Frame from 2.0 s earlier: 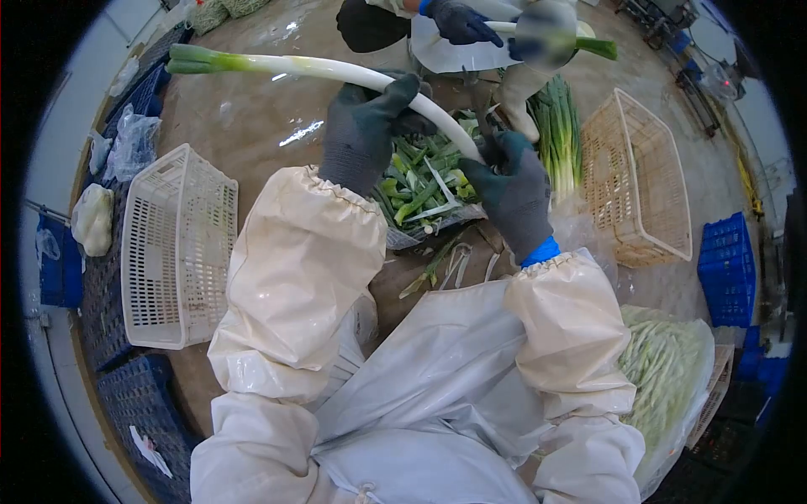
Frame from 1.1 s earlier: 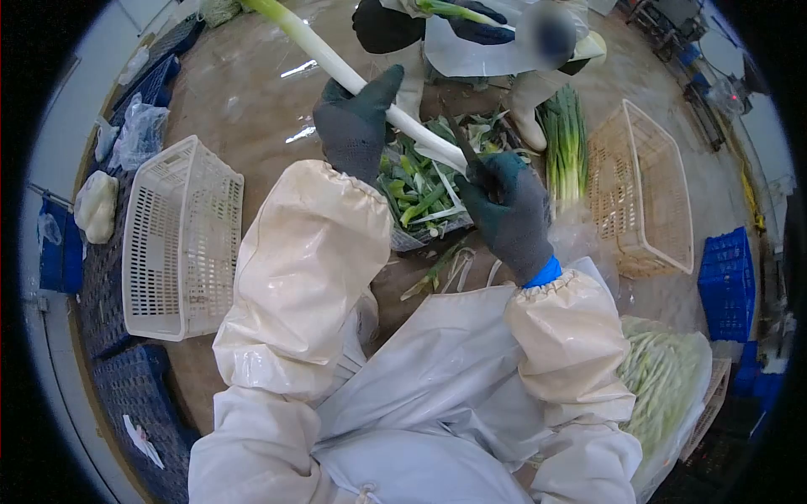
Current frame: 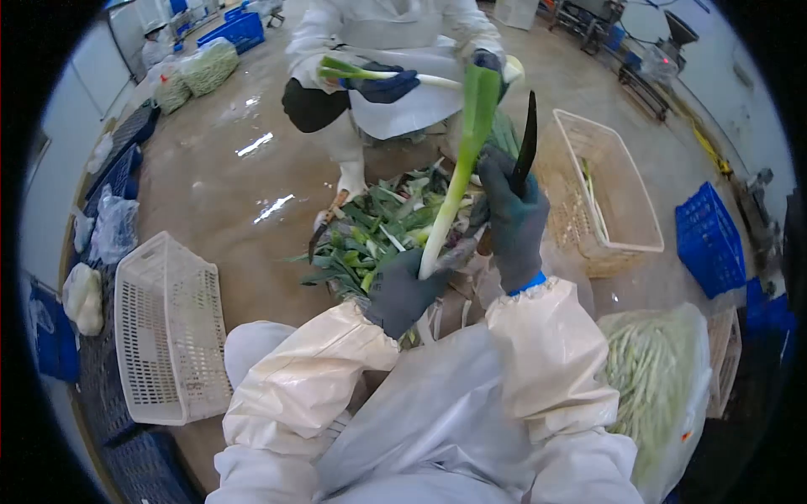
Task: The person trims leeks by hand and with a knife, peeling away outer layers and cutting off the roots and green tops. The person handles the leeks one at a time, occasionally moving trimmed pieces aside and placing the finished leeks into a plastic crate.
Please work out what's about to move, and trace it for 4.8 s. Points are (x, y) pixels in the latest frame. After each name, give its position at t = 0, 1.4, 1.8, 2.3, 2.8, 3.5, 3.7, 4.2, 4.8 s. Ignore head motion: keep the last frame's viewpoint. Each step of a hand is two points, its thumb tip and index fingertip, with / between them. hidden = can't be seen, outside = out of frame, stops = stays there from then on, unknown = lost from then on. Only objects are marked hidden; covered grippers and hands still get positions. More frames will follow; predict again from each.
trimmed leek: (446, 217) (620, 190) (666, 131) hidden hidden hidden hidden hidden hidden
curved knife with wooden handle: (522, 164) (631, 210) hidden hidden hidden (537, 333) (549, 297) (548, 291) (548, 284)
clear plastic bag: (564, 267) (564, 267) (564, 267) (564, 267) (503, 258) (550, 291) (551, 268) (544, 293) (562, 280)
left hand: (454, 273)/(437, 270) (469, 249)/(469, 228) (421, 201)/(425, 197) (288, 140)/(302, 135) (338, 168)/(343, 168) (398, 191)/(396, 191) (399, 193)/(400, 195) (397, 198)/(394, 198) (402, 202)/(399, 204)
right hand: (484, 169)/(486, 159) (606, 201)/(608, 188) (666, 152)/(683, 153) (481, 237)/(482, 234) (513, 240)/(519, 233) (532, 337)/(533, 342) (542, 300)/(542, 303) (543, 295)/(548, 295) (539, 286)/(542, 288)

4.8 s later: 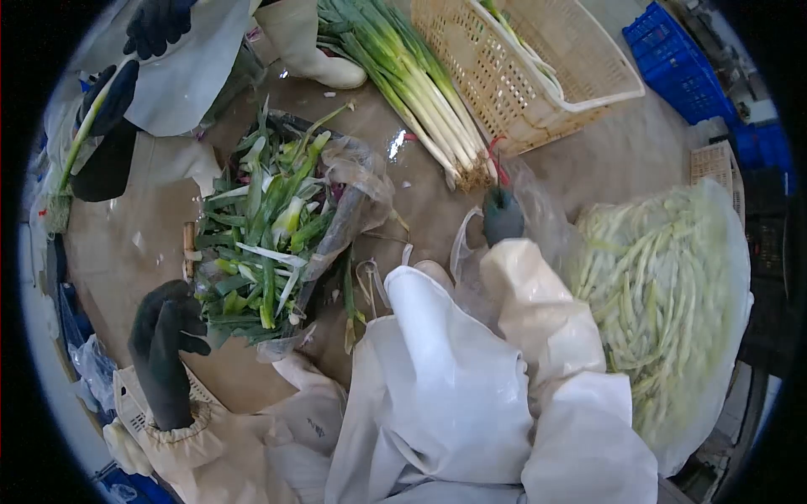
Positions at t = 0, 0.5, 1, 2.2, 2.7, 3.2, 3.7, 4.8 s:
curved knife with wooden handle: (499, 186) (516, 179) (539, 168) (519, 181) (758, 189) hidden hidden (268, 160)
thick leek with broad leaves: hidden hidden (470, 91) (463, 112) (547, 165) outside hidden hidden
slender leek with long leaves: hidden hidden (456, 96) (452, 119) (580, 198) hidden hidden (158, 451)
left hand: (169, 302)/(179, 287) (185, 291)/(192, 277) (171, 305)/(184, 288) (194, 324)/(208, 307) (343, 253)/(397, 295) (642, 395)/(670, 337) unknown
right hand: (488, 195)/(493, 193) (476, 177)/(479, 183) (506, 169)/(510, 171) (494, 173)/(495, 180) (729, 184)/(721, 197) unknown

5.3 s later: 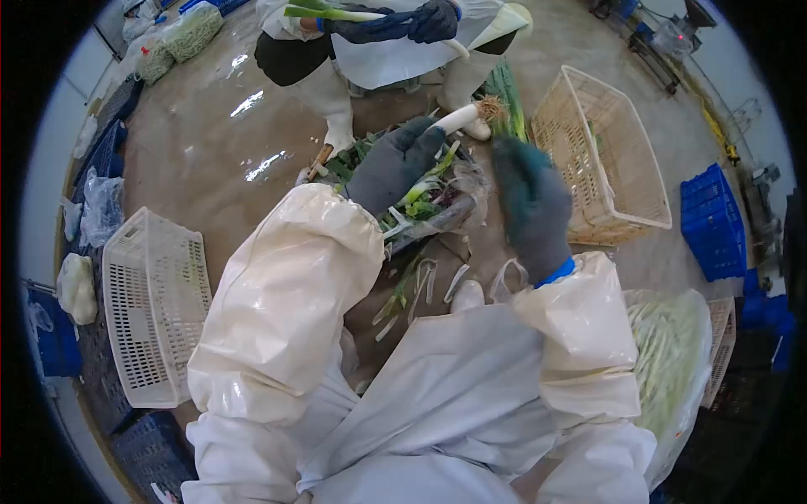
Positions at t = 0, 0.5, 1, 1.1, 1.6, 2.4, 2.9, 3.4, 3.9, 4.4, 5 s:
curved knife with wooden handle: (504, 141) (488, 148) (498, 148) (500, 148) (510, 148) (528, 147) (509, 153) (479, 206) (516, 158) (464, 158) (466, 165)
thick leek with broad leaves: hidden hidden hidden hidden hidden (385, 224) (400, 242) (420, 231) (377, 224) (407, 158) (417, 151)
slender leek with long leaves: (403, 151) (425, 163) (440, 213) (412, 186) (507, 221) (423, 203) (419, 249) (419, 249) (408, 169) (390, 153) (392, 152)
left hand: (442, 132)/(446, 130) (447, 137)/(453, 133) (473, 172)/(475, 162) (446, 141)/(449, 138) (459, 159)/(465, 152) (432, 191)/(420, 190) (443, 201)/(434, 198) (442, 258)/(440, 214) (433, 179)/(433, 172) (427, 152)/(425, 160) (430, 156)/(427, 147)
right hand: (504, 160)/(507, 142) (487, 169)/(489, 158) (475, 161)/(482, 165) (484, 151)/(485, 161) (486, 151)/(471, 162) (512, 149)/(502, 155) (492, 165)/(489, 169) (462, 224)/(473, 223) (489, 173)/(483, 175) (469, 181)/(470, 176) (468, 186)/(469, 183)

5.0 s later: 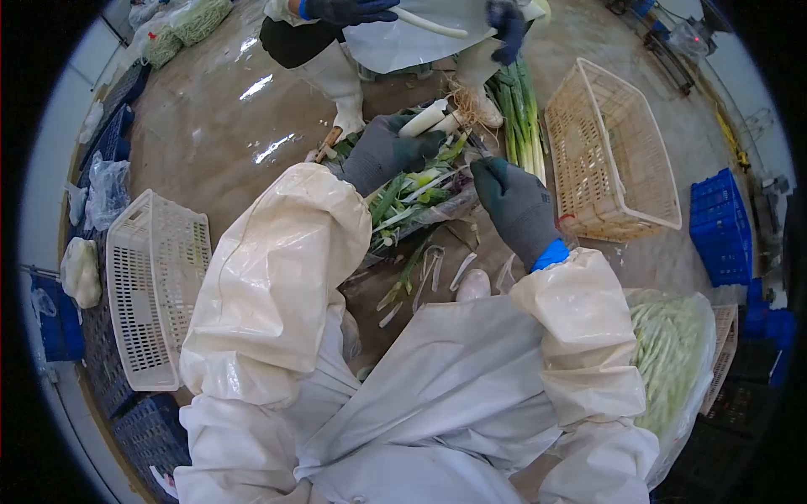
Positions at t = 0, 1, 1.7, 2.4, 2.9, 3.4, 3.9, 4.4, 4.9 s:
curved knife with wooden handle: (479, 151) (495, 136) (591, 134) (576, 141) (470, 170) (397, 239) (393, 241) (396, 235) (399, 229)
thick leek with broad leaves: (429, 136) (449, 156) (427, 186) (422, 168) (385, 181) stops
slender leek with long leaves: (403, 132) (443, 161) (430, 215) (424, 180) (403, 202) (395, 212) (387, 215) (413, 179) (413, 179)
left hand: (442, 140)/(439, 131) (471, 176)/(468, 144) (408, 241)/(387, 171) (402, 200)/(407, 165) (381, 257)/(365, 216) (364, 260)/(343, 232) (365, 253)/(350, 236) (381, 242)/(369, 223) (348, 231)/(334, 199)
right hand: (481, 172)/(481, 170) (463, 143)/(461, 142) (561, 124)/(561, 114) (556, 142)/(552, 148) (458, 194)/(458, 186) (396, 253)/(395, 248) (394, 250)/(400, 246) (392, 250)/(397, 248) (396, 240)/(401, 242)

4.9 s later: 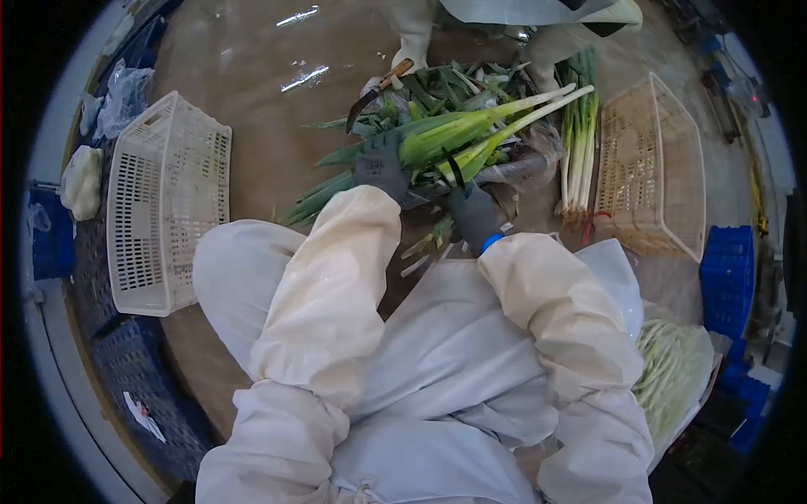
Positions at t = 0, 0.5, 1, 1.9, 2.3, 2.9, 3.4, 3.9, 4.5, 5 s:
curved knife with wooden handle: (458, 179) (453, 173) (435, 168) (446, 148) (482, 132) (490, 133) (624, 128) (702, 244) (633, 98) (585, 64)
thick leek with broad leaves: (454, 129) (456, 127) (458, 137) (501, 115) (501, 115) (505, 111) (617, 87) (653, 135) (552, 123) (538, 116)
bunch of cut green leek tops: hidden hidden hidden (390, 99) (392, 89) (394, 85) (476, 97) (487, 192) stops
left hand: (406, 168)/(399, 131) (406, 159)/(399, 127) (401, 171)/(396, 158) (401, 103)/(386, 77) (412, 78)/(389, 67) (423, 77)/(400, 61) (499, 75)/(462, 32) (650, 146)/(652, 120) (554, 82)/(551, 81) (544, 95)/(541, 67)
right hand: (453, 190)/(455, 193) (446, 179)/(449, 186) (434, 177)/(440, 183) (438, 158)/(448, 157) (461, 141)/(474, 147) (470, 140)/(477, 140) (638, 101)/(628, 88) (742, 163)/(738, 158) (608, 93)/(588, 91) (545, 69)/(538, 66)

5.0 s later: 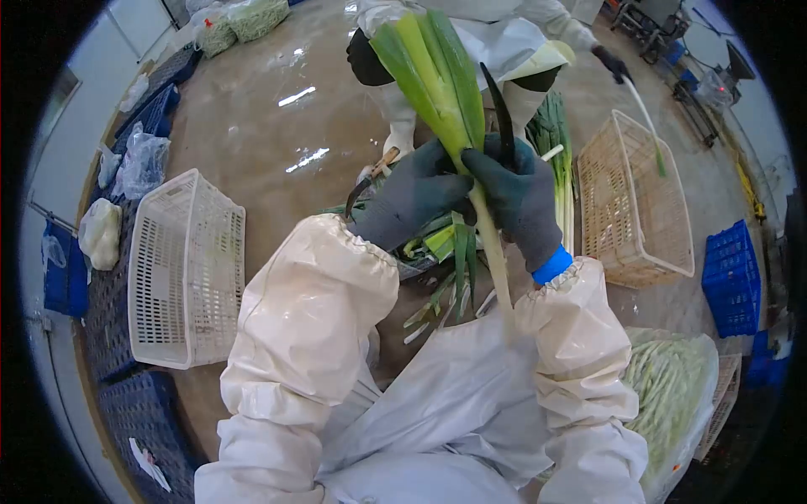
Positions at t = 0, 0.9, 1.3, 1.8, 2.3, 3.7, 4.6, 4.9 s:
curved knife with wooden handle: (506, 141) (491, 155) (533, 154) (503, 154) (460, 165) (524, 146) (718, 216) (512, 140)
thick leek with broad leaves: (477, 192) (445, 189) (370, 160) (299, 174) (395, 171) (371, 168) (340, 188) (371, 181)
left hand: (474, 177)/(477, 151) (433, 142)/(443, 141) (308, 127)/(334, 126) (245, 132)/(265, 134) (364, 138)/(399, 137) (315, 109)/(310, 119) (303, 112)/(289, 123) (307, 106)/(304, 116)
right hand: (473, 156)/(473, 152) (465, 165)/(463, 176) (500, 154)/(498, 160) (485, 159)/(491, 151) (411, 199)/(418, 162) (465, 166)/(476, 156) (712, 203)/(732, 168) (477, 161)/(484, 141)

